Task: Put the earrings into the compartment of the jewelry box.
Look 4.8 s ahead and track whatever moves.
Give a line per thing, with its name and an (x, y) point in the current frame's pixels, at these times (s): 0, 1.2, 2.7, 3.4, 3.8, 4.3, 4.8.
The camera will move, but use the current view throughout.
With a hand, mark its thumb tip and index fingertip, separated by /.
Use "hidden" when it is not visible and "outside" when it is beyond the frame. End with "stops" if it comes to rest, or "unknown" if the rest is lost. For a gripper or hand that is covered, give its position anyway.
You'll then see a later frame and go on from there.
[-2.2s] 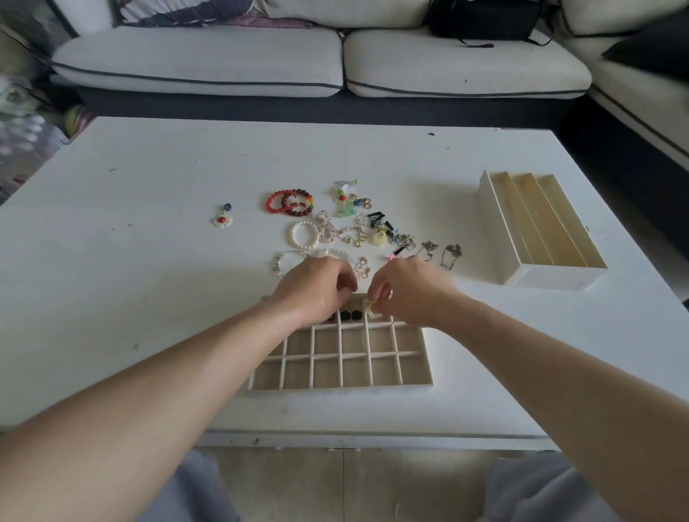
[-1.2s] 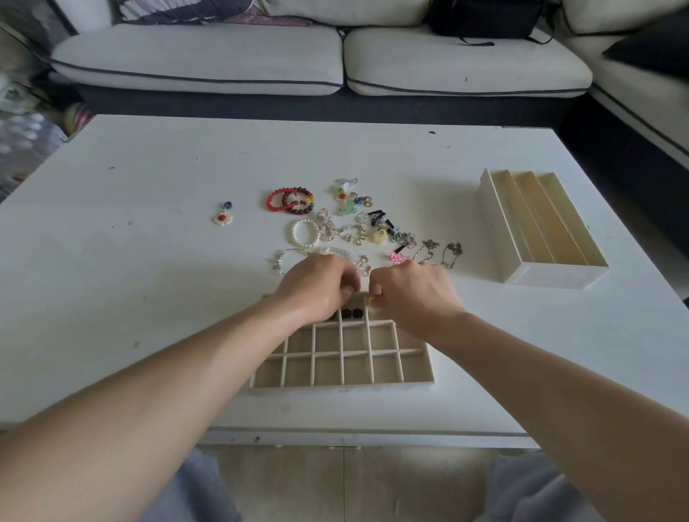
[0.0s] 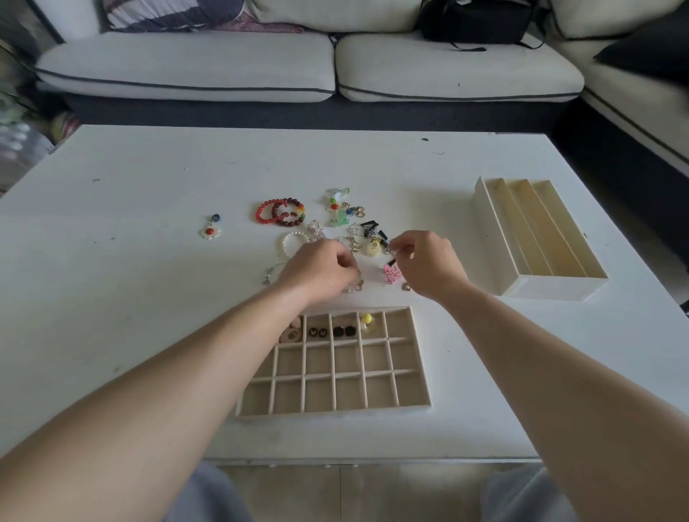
yellow ball earring: (372, 248) hidden hidden (371, 323) stops
left hand: (355, 271)/(358, 273) (347, 258)/(356, 256) (377, 286)/(367, 272) (367, 321)/(372, 312) (370, 317)/(371, 313) (362, 317)/(369, 312) (363, 315)/(370, 312)
right hand: (407, 252)/(386, 249) (373, 261)/(374, 253) (370, 276)/(372, 280) (375, 323)/(371, 316) (371, 320)/(375, 319) stops

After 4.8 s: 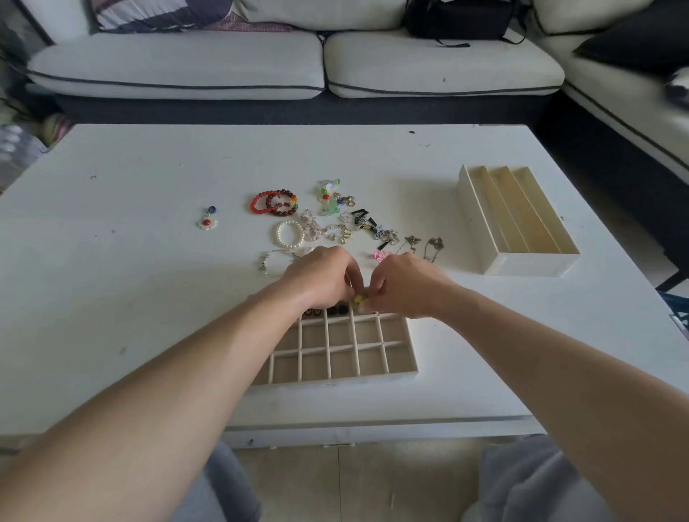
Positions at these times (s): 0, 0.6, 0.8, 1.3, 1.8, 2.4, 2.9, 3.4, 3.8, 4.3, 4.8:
pink flower earring: (378, 254) (378, 254) (378, 254) (378, 254) (372, 250) (371, 245) (387, 241) (399, 248) (396, 253) (394, 251) (399, 257)
left hand: (355, 294)/(361, 291) (358, 283)/(359, 278) (371, 295)/(357, 284) (354, 260)/(358, 262) (371, 258)/(371, 250) (362, 248)/(367, 239) (384, 239)/(381, 234) (394, 253)/(388, 246) (390, 253)/(385, 246) (383, 248)/(388, 247) (391, 260)/(389, 252)
right hand: (364, 301)/(370, 298) (370, 283)/(367, 291) (366, 294)/(367, 294) (413, 247)/(402, 254) (372, 251)/(370, 243) (371, 240)/(376, 241) (385, 226)/(389, 234) (397, 234)/(392, 239) (399, 249)/(392, 245) stops

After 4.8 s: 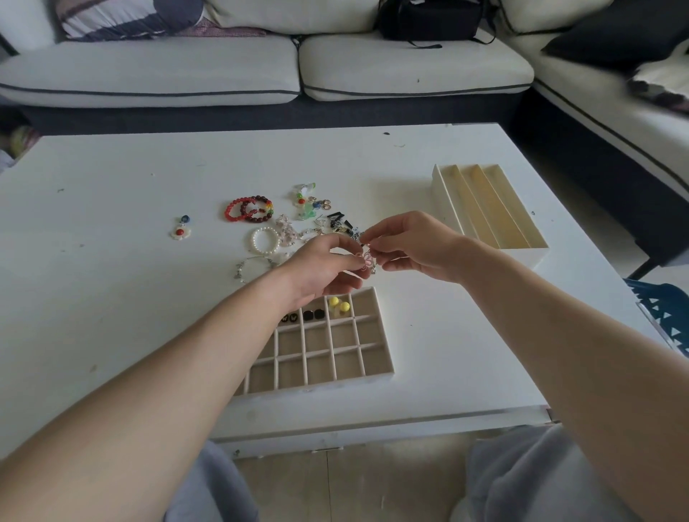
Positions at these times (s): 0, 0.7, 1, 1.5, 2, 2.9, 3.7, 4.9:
pink flower earring: (368, 259) (366, 280) (365, 303) (356, 298) (360, 294) hidden hidden (363, 301)
left hand: (363, 262)/(361, 254) (362, 270)/(362, 271) (351, 279)/(352, 275) (375, 301)/(351, 296) (360, 299)/(349, 293) (360, 299)/(349, 291) (363, 298)/(344, 297) (337, 257)/(347, 255)
right hand: (375, 248)/(364, 246) (375, 277)/(368, 270) (368, 297)/(357, 292) (367, 290)/(356, 296) (363, 287)/(358, 286) (355, 290)/(376, 288) (377, 282)/(366, 291) (391, 252)/(382, 260)

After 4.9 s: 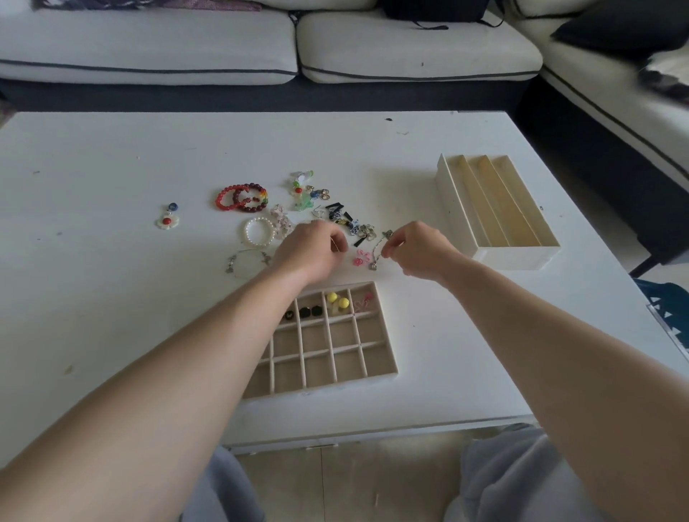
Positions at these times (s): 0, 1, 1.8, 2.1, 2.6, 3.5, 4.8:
pink flower earring: (361, 258) (341, 242) (346, 242) (350, 243) (352, 244) (367, 299) (367, 300)
left hand: (336, 252)/(346, 250) (340, 228)/(341, 231) (341, 249)/(344, 237) (340, 247)/(344, 234) (343, 246)/(345, 234) (366, 291)/(363, 277) (362, 289)/(362, 271)
right hand: (394, 247)/(384, 256) (342, 256)/(338, 248) (352, 248)/(343, 247) (356, 237)/(348, 255) (359, 244)/(361, 257) (371, 297)/(382, 301) (374, 280)/(366, 287)

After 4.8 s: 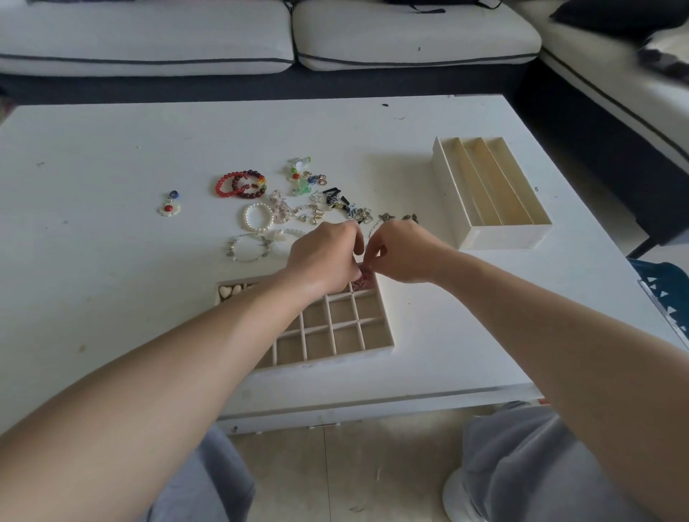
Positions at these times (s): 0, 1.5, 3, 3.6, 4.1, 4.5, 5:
black ribbon and crystal earring: hidden hidden hidden hidden (364, 215) (360, 215) (341, 225)
left hand: (358, 268)/(358, 251) (362, 276)/(358, 270) (363, 268)/(356, 266) (340, 244)/(343, 246) (348, 233)/(358, 223) (333, 227)/(346, 230) (329, 202)/(330, 194)
right hand: (370, 259)/(363, 266) (372, 275)/(355, 282) (369, 266)/(358, 274) (395, 234)/(383, 245) (399, 218)/(382, 220) (383, 226)/(368, 230) (343, 223)/(335, 219)

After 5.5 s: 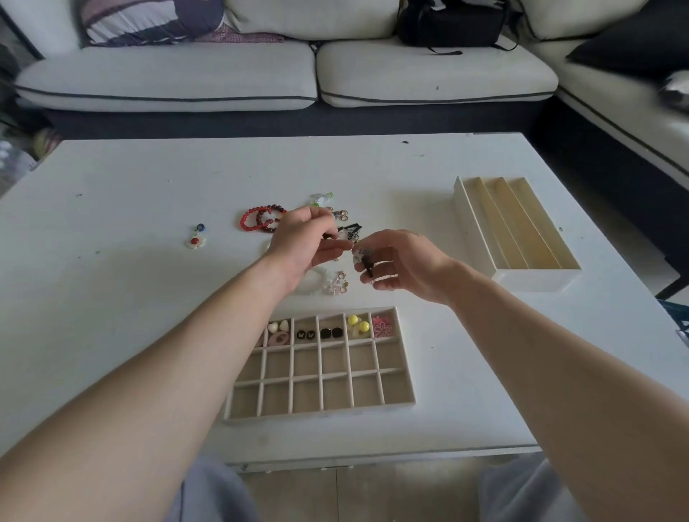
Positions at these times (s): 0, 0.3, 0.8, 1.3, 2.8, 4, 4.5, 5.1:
black ribbon and crystal earring: (364, 259) (365, 253) (366, 246) (354, 243) (262, 320) (248, 325) (253, 330) (255, 349)
left hand: (332, 231)/(335, 222) (334, 238)/(340, 236) (367, 240)/(365, 235) (355, 231)/(357, 238) (286, 286)/(293, 293) (229, 350)/(244, 350) (232, 355)/(225, 355) (236, 366)/(246, 358)
right hand: (366, 246)/(354, 256) (368, 255)/(360, 255) (367, 241)/(364, 252) (377, 236)/(369, 237) (296, 270)/(290, 261) (261, 319)/(259, 295) (269, 325)/(259, 312) (275, 339)/(261, 324)

